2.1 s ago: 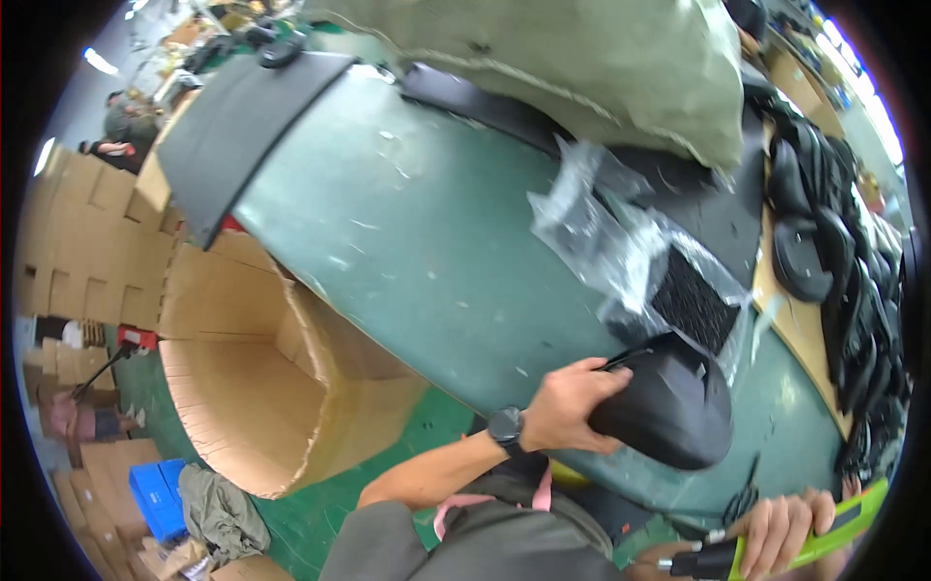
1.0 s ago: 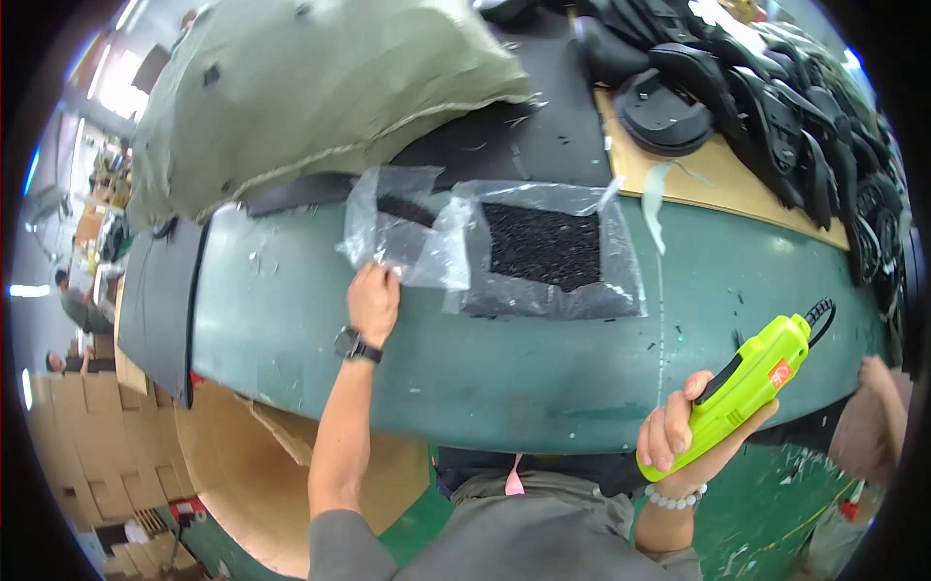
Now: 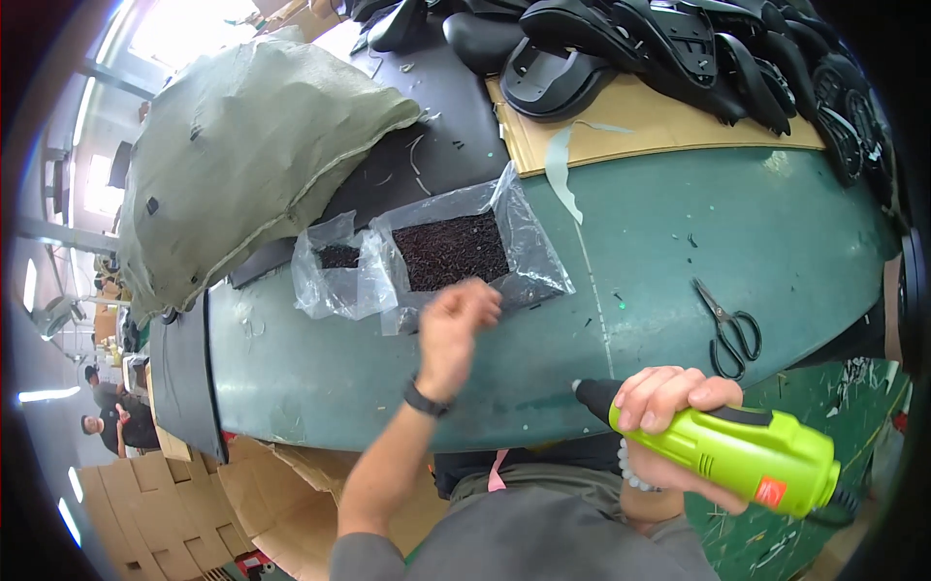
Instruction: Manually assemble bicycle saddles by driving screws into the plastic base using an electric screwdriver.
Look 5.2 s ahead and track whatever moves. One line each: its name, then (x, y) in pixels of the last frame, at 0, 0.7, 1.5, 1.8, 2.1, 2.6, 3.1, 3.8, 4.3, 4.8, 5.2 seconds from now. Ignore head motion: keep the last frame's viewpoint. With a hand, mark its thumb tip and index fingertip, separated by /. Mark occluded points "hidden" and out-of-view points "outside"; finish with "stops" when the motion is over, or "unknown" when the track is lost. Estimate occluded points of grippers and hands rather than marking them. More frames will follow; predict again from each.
lime green electric screwdriver: (720, 450) (774, 398) (806, 408) (808, 426) (737, 326) (722, 329) (608, 372) (634, 480) (623, 402) (605, 372) (587, 371)
black bicycle saddle: (553, 78) (553, 78) (612, 145) (547, 244) (492, 376) (490, 388) stops
black scissors: (729, 331) (729, 331) (729, 331) (729, 331) (710, 321) (695, 334) (334, 286) (330, 263) stops
left hand: (478, 293)/(481, 286) (578, 321)/(579, 304) (576, 110)/(580, 126) (489, 268)/(516, 254) (433, 422)/(473, 413) (594, 404)/(582, 358) (350, 307)/(314, 278) (451, 303)/(427, 278) (418, 254)/(413, 258) (535, 388)/(522, 379) (536, 389)/(525, 381)
right hand: (714, 496)/(700, 395) (775, 445)/(765, 348) (825, 446)/(814, 362) (829, 451)/(804, 391) (734, 355)/(749, 338) (700, 371)/(706, 351) (552, 435)/(567, 367) outside/(610, 395) (648, 504)/(580, 328) (611, 468)/(558, 309) (527, 411)/(540, 319)

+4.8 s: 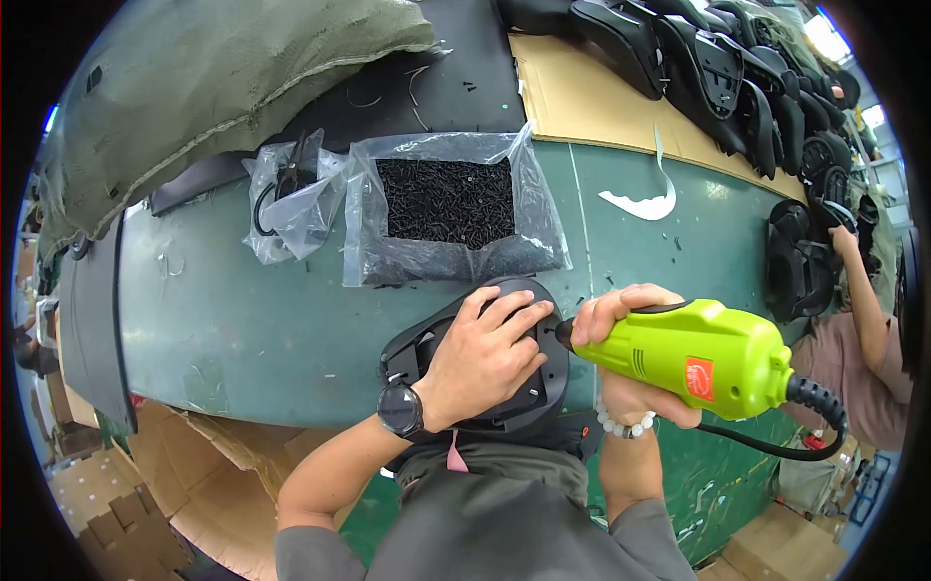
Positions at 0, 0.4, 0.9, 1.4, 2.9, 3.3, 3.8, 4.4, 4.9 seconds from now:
lime green electric screwdriver: (684, 353) (650, 350) (714, 412) (696, 430) (572, 449) (534, 405) (486, 388) (534, 450) (499, 496)
left hand: (538, 362)/(526, 352) (536, 364)/(524, 353) (551, 371)/(554, 349) (405, 199)/(397, 191) (415, 230)/(392, 201) (414, 193)/(399, 193) (461, 378)/(432, 372) (464, 380)/(442, 322) (411, 202)/(398, 194)
right hand: (690, 443)/(624, 284) (591, 390)/(586, 291) (722, 500)/(676, 340) (688, 513)/(647, 358) (613, 571)/(511, 347) (525, 472)/(465, 318) (470, 451)/(420, 339) (581, 564)/(453, 373) (480, 499)/(431, 415)

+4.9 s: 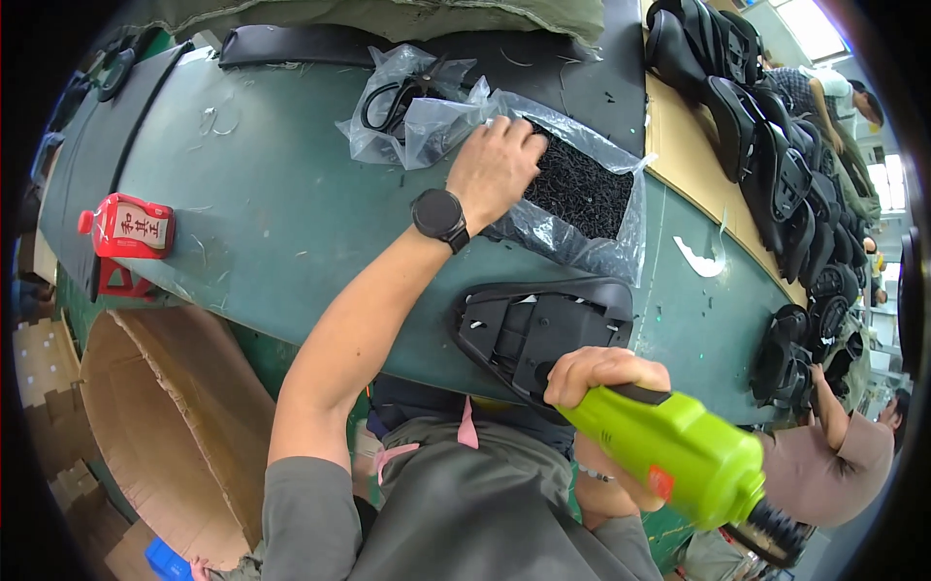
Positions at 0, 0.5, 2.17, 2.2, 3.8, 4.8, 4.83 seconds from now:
lime green electric screwdriver: (662, 447) (740, 445) (733, 367) (730, 362) (694, 360) (713, 448) (714, 449)
black bicycle saddle: (541, 341) (541, 341) (109, 96) (110, 94) hidden hidden hidden
red drink bottle: (132, 227) (132, 227) (132, 227) (132, 227) (85, 220) hidden hidden
left hand: (528, 168)/(520, 155) (552, 205)/(547, 198) (141, 106)/(149, 106) (162, 101)/(169, 100) (98, 229)/(90, 218) (703, 101)/(694, 98) (702, 106)/(693, 104)
right hand: (631, 454)/(600, 367) (724, 542)/(732, 378) (790, 397)/(720, 322) (788, 396)/(720, 321) (739, 383)/(669, 332) (715, 475)/(702, 427) (716, 475)/(703, 427)

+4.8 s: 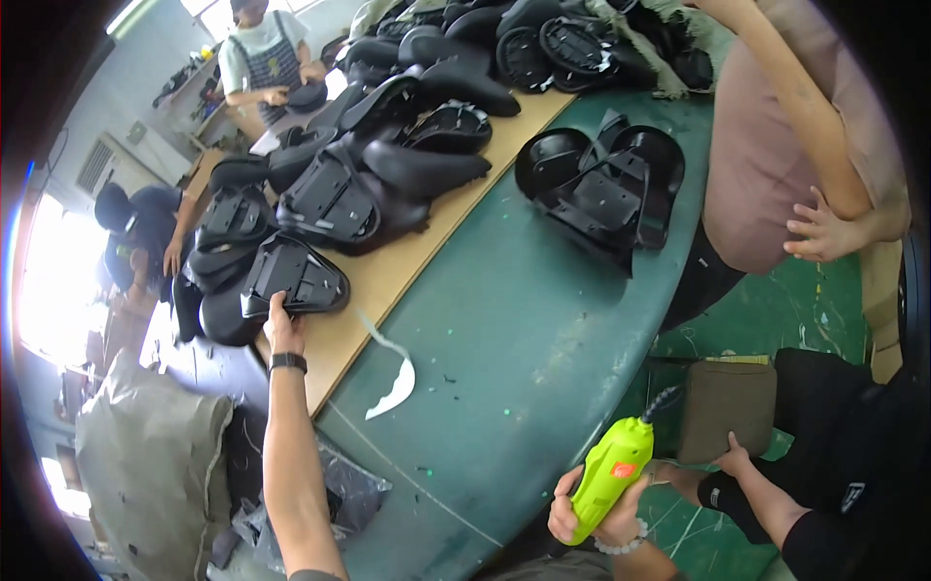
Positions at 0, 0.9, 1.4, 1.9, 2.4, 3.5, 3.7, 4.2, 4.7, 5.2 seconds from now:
lime green electric screwdriver: (610, 476) outside outside (389, 576) outside outside outside outside outside outside
black bicycle saddle: (295, 279) (401, 550) stops
left hand: (280, 295)/(284, 296) (306, 498)/(296, 495) (307, 529)/(308, 530) (416, 559)/(406, 556) (411, 558)/(404, 553) (298, 500)/(295, 502) (296, 507)/(296, 510) (396, 578)/(389, 573) outside (386, 575)/(375, 575)
right hand: (659, 477)/(554, 494) outside/(352, 578) outside outside/(353, 540) outside/(348, 562) outside/(387, 568) outside/(387, 563) outside outside outside

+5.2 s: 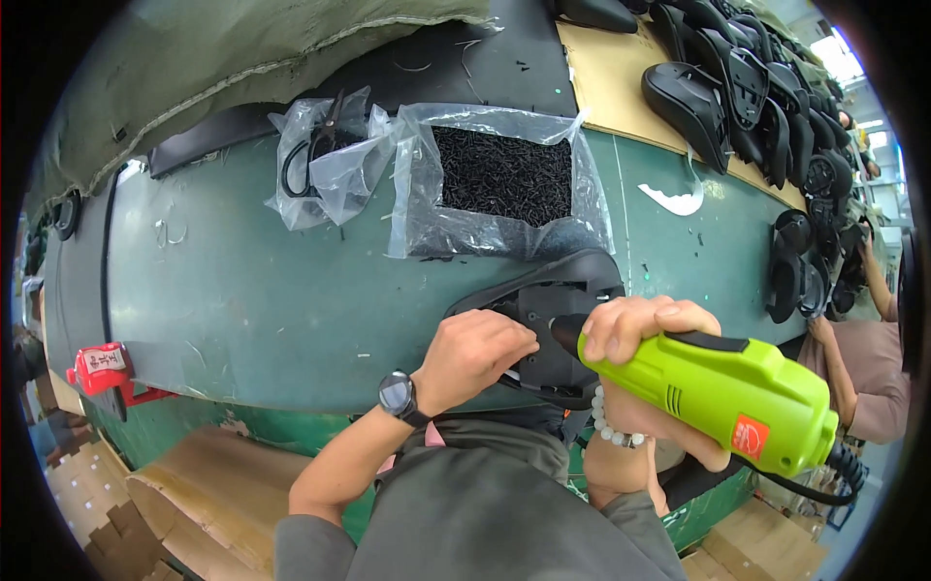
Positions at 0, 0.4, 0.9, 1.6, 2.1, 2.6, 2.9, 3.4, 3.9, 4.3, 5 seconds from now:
lime green electric screwdriver: (708, 392) (698, 376) (685, 359) (691, 399) (694, 428) (667, 401) (759, 433) (712, 358) (733, 372) (747, 382) (773, 430)
black bicycle saddle: (543, 328) (543, 328) (543, 328) (543, 328) (548, 321) (539, 308) (542, 306) (68, 214) hidden hidden hidden
left hand: (527, 347)/(525, 339) (523, 342)/(518, 337) (522, 343)/(520, 337) (527, 347)/(532, 329) (523, 392)/(544, 321) (521, 375)/(536, 321) (499, 371)/(496, 322) (92, 219)/(105, 204) (453, 178)/(441, 155) (461, 176)/(452, 171) (582, 302)/(592, 318)
right hand: (700, 495)/(665, 317) (699, 443)/(653, 306) (655, 365)/(632, 298) (663, 419)/(638, 335) (699, 523)/(643, 358) (663, 446)/(629, 342) (855, 426)/(828, 383) (774, 337)/(688, 300) (767, 382)/(728, 303) (777, 422)/(739, 332) (756, 477)/(783, 387)

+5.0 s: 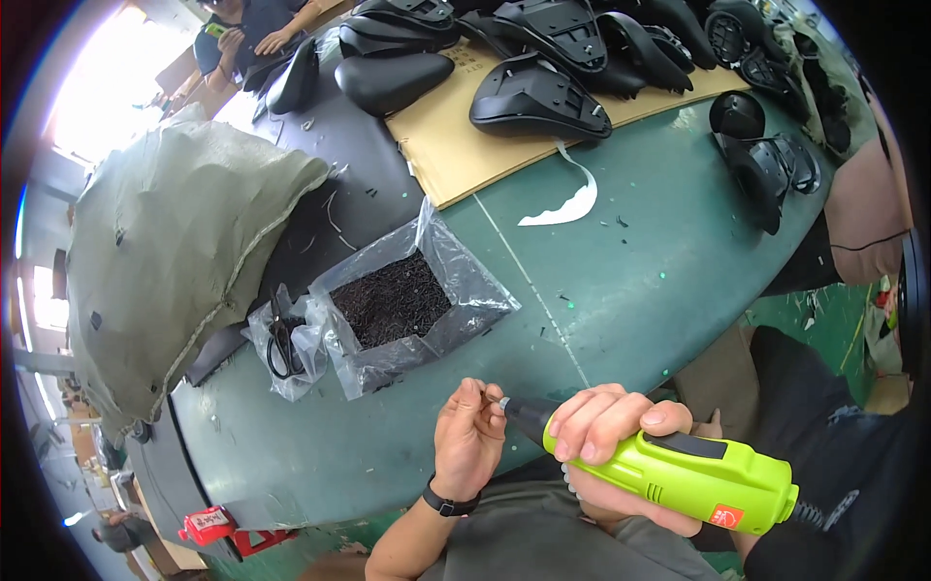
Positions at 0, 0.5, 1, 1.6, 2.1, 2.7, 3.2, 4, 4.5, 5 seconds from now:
lime green electric screwdriver: (672, 472) (735, 413) (758, 443) (653, 474) (600, 469) (570, 432) (568, 494) (590, 479) (571, 525) (476, 544)
black bicycle saddle: (535, 102) (535, 102) (534, 132) (444, 428) (444, 428) (444, 428) (444, 428) (444, 428) (444, 428) (438, 436)
left hand: (466, 387)/(484, 394) (499, 250)/(506, 243) (501, 141)/(489, 148) (406, 359)/(382, 325) (370, 315)/(361, 313) (493, 427)/(482, 420) (492, 424)/(483, 412) (369, 304)/(363, 303) (414, 387)/(405, 382) (447, 445)/(439, 438)
right hand: (677, 526)/(654, 420) (756, 483)/(726, 365) (784, 473)/(716, 419) (717, 527)/(625, 390) (614, 544)/(557, 406) (525, 466)/(517, 384) (554, 530)/(515, 432) (605, 556)/(542, 428) outside/(501, 475) outside/(413, 489)

